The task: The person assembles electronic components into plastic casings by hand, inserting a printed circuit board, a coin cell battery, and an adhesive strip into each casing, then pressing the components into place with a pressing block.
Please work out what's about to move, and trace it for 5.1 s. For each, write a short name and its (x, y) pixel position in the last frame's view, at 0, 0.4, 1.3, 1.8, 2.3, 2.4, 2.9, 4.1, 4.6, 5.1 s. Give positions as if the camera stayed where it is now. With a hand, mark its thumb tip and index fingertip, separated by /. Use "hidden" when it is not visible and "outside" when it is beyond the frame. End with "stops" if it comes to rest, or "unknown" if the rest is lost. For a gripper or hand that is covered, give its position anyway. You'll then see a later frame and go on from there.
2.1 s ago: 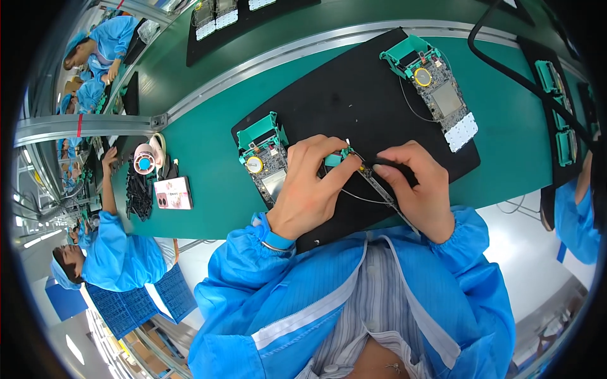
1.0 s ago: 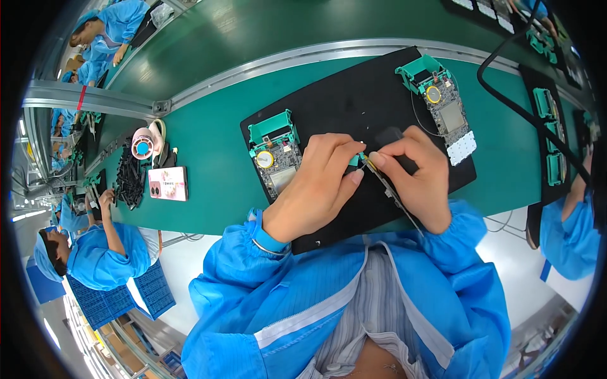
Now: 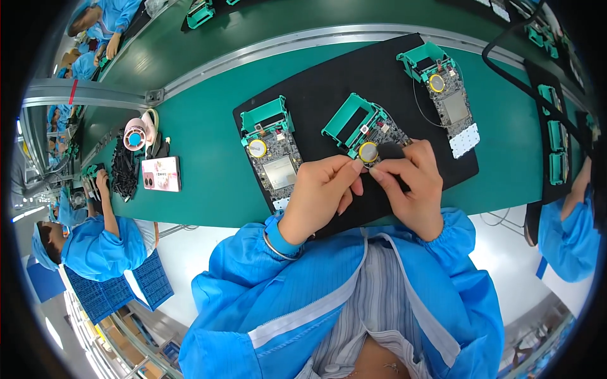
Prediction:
black pressing block: (391, 153) (395, 148) (382, 174) (386, 174) (385, 176) (395, 172) (420, 161) (399, 180) (433, 158) (413, 152)
circuit board with green casing: (375, 139) (375, 136) (380, 137) (381, 137) (380, 138) (382, 137) (379, 139) (375, 141) (373, 159) (377, 160)
left hand: (358, 164)/(363, 179) (360, 164)/(365, 179) (361, 160)/(369, 170) (362, 162)/(369, 172) (360, 159)/(367, 171) (362, 158)/(369, 172) (373, 161)/(371, 180) (374, 161)/(361, 172) (368, 198)/(358, 202) (383, 133)/(382, 124)
right hand: (378, 172)/(383, 167) (377, 164)/(385, 162) (378, 172)/(384, 155) (378, 173)/(385, 157) (379, 169)/(381, 152) (384, 171)/(388, 155) (389, 178)/(399, 169) (408, 195)/(403, 184) (424, 156)/(428, 149) (409, 146)/(412, 135)

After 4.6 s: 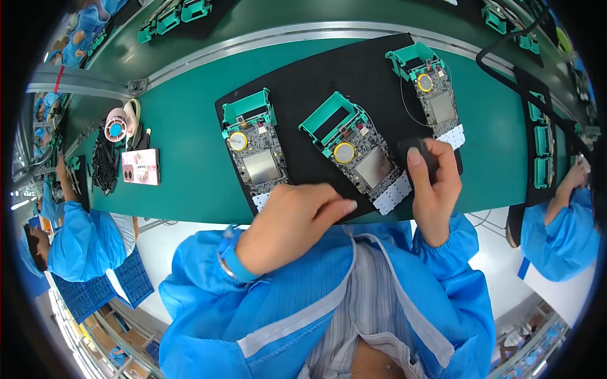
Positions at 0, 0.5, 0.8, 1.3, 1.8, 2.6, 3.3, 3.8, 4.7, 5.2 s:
black pressing block: (416, 156) (396, 149) (393, 148) (391, 146) (396, 143) (403, 145) (396, 174) (397, 171) (386, 117) (392, 159)
circuit board with green casing: (254, 150) (254, 150) (254, 150) (254, 150) (254, 150) (194, 141) (201, 135) stops
circuit board with green casing: (357, 154) (360, 157) (359, 158) (359, 158) (359, 161) (241, 137) (246, 135) stops
circuit board with green casing: (432, 94) (432, 94) (432, 94) (432, 94) (432, 94) (392, 111) (369, 125) (369, 124) (364, 152) (372, 166)
black foam mat: (341, 131) (341, 131) (341, 131) (341, 131) (341, 131) (304, 133) (314, 133) stops
left hand: (350, 194)/(340, 198) (367, 130)/(367, 120) (363, 130)/(363, 123) (361, 130)/(369, 119) (356, 126)/(373, 121) (326, 187)/(324, 157) (365, 170)/(357, 158) (366, 165)/(358, 160) (350, 164)/(367, 126) (348, 162)/(364, 129)
right hand: (408, 154)/(412, 147) (392, 143)/(397, 133) (384, 143)/(389, 132) (382, 141)/(387, 132) (384, 139)/(384, 131) (400, 143)/(405, 140) (393, 170)/(404, 158) (392, 166)/(401, 155) (373, 146)/(377, 134) (388, 161)/(388, 136)

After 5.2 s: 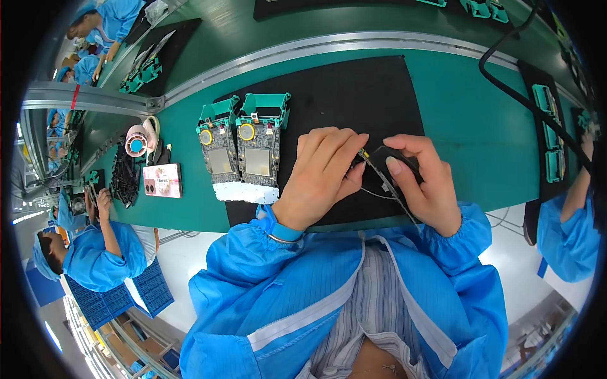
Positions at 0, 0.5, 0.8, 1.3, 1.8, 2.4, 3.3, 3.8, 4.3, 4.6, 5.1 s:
black pressing block: (394, 163) (390, 158) (406, 160) (392, 181) (380, 187) (400, 153) (393, 171) (407, 170) (393, 194) (390, 191) (384, 189)
circuit board with green casing: (377, 171) (377, 170) (380, 176) (380, 177) (372, 170) (378, 163) (377, 156) (380, 154) stops
left hand: (355, 168)/(365, 137) (354, 162)/(365, 137) (348, 167)/(367, 154) (348, 174)/(366, 160) (346, 175)/(360, 138) (358, 181)/(364, 153) (362, 186)/(362, 206) (364, 182)/(363, 201) (365, 182)/(367, 198) (364, 182)/(366, 199) (361, 176)/(369, 184)
right hand: (390, 164)/(388, 142) (386, 158)/(385, 136) (396, 160)/(400, 151) (389, 181)/(392, 172) (384, 208)/(379, 192) (381, 173)/(389, 169) (380, 191)/(382, 184) (389, 183)/(394, 176) (382, 189)/(390, 176) (381, 187)/(386, 174) (380, 184)/(380, 170)

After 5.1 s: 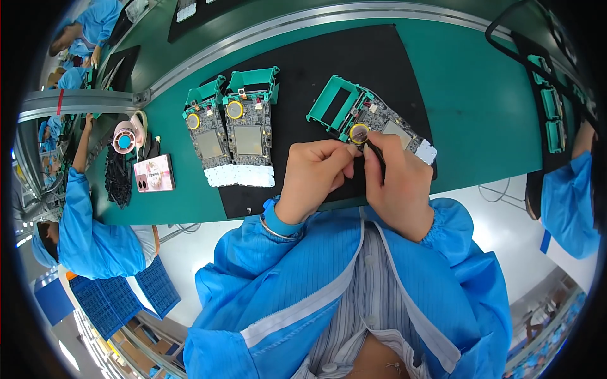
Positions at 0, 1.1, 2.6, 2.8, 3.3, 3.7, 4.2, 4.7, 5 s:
black pressing block: (376, 156) (387, 163) (390, 159) (402, 163) (389, 149) (405, 114) (390, 116) (396, 114) (394, 106)
circuit board with green casing: (373, 120) (374, 120) (364, 119) (363, 119) (358, 119) (365, 131) (362, 131) (365, 134) (360, 128)
left hand: (351, 146)/(361, 154) (366, 147)/(362, 161) (365, 141)/(353, 154) (364, 141)/(352, 155) (358, 162)/(348, 173) (366, 95)/(361, 86) (365, 100)/(358, 91) (367, 102)/(375, 85) (356, 94)/(368, 70)
right hand: (371, 151)/(370, 137) (381, 161)/(385, 145) (390, 162)/(392, 156) (390, 162)/(393, 154) (384, 143)/(394, 133) (398, 105)/(399, 103) (380, 112)/(385, 108) (383, 109)/(392, 110) (386, 101)/(391, 104)

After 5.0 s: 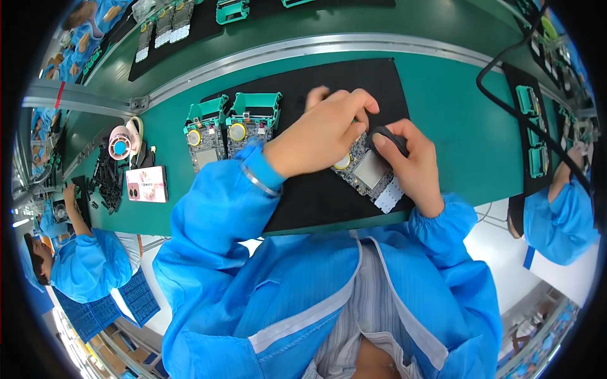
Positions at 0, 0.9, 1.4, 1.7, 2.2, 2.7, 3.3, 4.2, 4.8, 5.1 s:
black pressing block: (389, 141) (443, 184) hidden hidden hidden (544, 163) (464, 222) (448, 199) (439, 200) (451, 191)
circuit board with green casing: (206, 135) (242, 160) (432, 14) outside outside outside outside hidden hidden hidden
circuit board with green casing: (250, 123) (296, 162) (464, 35) (428, 4) outside outside outside hidden hidden hidden
circuit board with green casing: (358, 161) (354, 146) (499, 47) (455, 11) (457, 1) (457, 1) (457, 1) hidden hidden hidden
black foam mat: (309, 146) (327, 158) (470, 49) (439, 14) (438, 8) stops
black foam mat: (530, 131) (530, 131) (530, 131) (530, 131) (530, 131) (527, 134) (447, 158) (437, 166) stops
circuit board with green casing: (538, 162) (538, 162) (538, 162) (538, 162) (538, 162) (527, 150) (418, 129) (421, 160) stops
circuit board with green casing: (535, 132) (535, 132) (535, 132) (535, 132) (535, 132) (528, 123) (464, 145) (476, 135) stops
circuit board with green casing: (528, 101) (528, 101) (528, 101) (528, 101) (528, 101) (525, 96) (490, 144) (500, 124) stops
left hand: (356, 128)/(369, 107) (245, 199)/(230, 166) (429, 22)/(414, 12) (420, 24)/outside (450, 136)/(458, 113) (469, 183)/(475, 160) (382, 170)/(381, 132) (419, 195)/(409, 193) (416, 193)/(406, 194) (416, 192)/(408, 184)
right hand: (383, 137)/(386, 138) (441, 176)/(439, 180) (529, 78)/(525, 77) (479, 21)/(484, 24) (561, 118)/(560, 125) (546, 160)/(544, 161) (459, 222)/(456, 222) (443, 198)/(449, 183) (432, 198)/(439, 187) (435, 205)/(441, 189)

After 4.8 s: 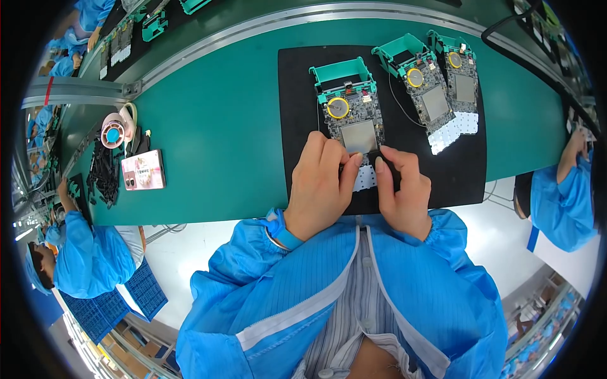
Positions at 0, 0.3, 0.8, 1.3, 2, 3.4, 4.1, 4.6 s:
black pressing block: (385, 166) (395, 154) (415, 131) (394, 123) (370, 130) hidden (375, 140) (376, 135)
circuit board with green casing: (354, 122) (355, 123) (362, 150) (364, 151) (361, 153) (345, 143) (358, 126) (356, 124)
left hand: (357, 158)/(343, 159) (354, 157)/(341, 148) (319, 161)/(342, 110) (330, 143)/(334, 111) (325, 143)/(337, 120) (322, 150)/(330, 110) (327, 157)/(314, 134) (340, 150)/(349, 164)
right hand: (377, 164)/(383, 150) (381, 171)/(385, 153) (389, 170)/(392, 152) (387, 132)/(380, 107) (370, 132)/(365, 104) (365, 153)/(365, 144) (359, 164)/(366, 155) (361, 156)/(366, 148)

